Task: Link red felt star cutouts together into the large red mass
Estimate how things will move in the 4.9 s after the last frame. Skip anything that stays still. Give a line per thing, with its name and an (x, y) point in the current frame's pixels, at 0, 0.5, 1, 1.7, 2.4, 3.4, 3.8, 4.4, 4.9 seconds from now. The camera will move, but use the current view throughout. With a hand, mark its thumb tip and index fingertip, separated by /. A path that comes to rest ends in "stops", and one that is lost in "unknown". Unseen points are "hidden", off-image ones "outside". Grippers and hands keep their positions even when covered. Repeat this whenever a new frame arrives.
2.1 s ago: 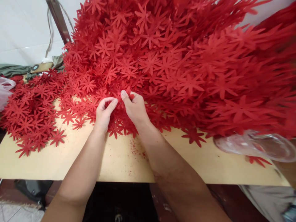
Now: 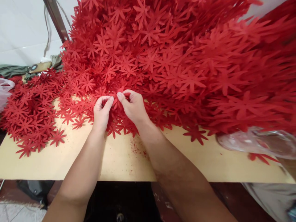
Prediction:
red felt star cutout: (116, 99) (115, 101) (111, 94) (119, 95) (112, 97) (113, 100) (102, 99) (115, 98) (122, 99)
left hand: (114, 97)/(112, 100) (116, 99)/(113, 100) (108, 98)/(108, 99) (112, 96)/(112, 99) (112, 98)/(110, 98) (112, 95)/(113, 106) (110, 95)/(102, 92) (115, 98)/(113, 102) (108, 96)/(102, 89)
right hand: (116, 93)/(120, 101) (114, 91)/(121, 104) (118, 92)/(118, 94) (115, 91)/(122, 102) (108, 104)/(109, 105) (112, 99)/(113, 99) (125, 87)/(128, 92) (116, 94)/(123, 102) (119, 93)/(122, 91)

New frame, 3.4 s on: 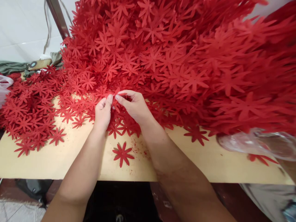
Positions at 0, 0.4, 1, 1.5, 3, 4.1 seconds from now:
red felt star cutout: (114, 99) (103, 98) (116, 97) (123, 98) (111, 95) (130, 91)
left hand: (113, 94)/(113, 105) (111, 94)/(102, 90) (116, 97)/(113, 101) (108, 95)/(103, 88) (107, 95)/(108, 98) (103, 93)/(105, 93)
right hand: (113, 97)/(114, 98) (127, 85)/(129, 91) (117, 92)/(124, 101) (120, 91)/(123, 90) (110, 96)/(116, 101) (123, 93)/(125, 85)

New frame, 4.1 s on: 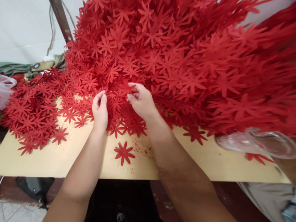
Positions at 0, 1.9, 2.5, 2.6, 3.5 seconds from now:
red felt star cutout: (131, 92) (106, 91) (117, 99) (118, 94) (122, 99)
left hand: (105, 93)/(107, 94) (103, 93)/(105, 97) (114, 97)/(112, 100) unknown
right hand: (125, 94)/(127, 87) (124, 97)/(130, 105) (118, 104)/(119, 105) (120, 102)/(121, 106) (123, 96)/(130, 109)

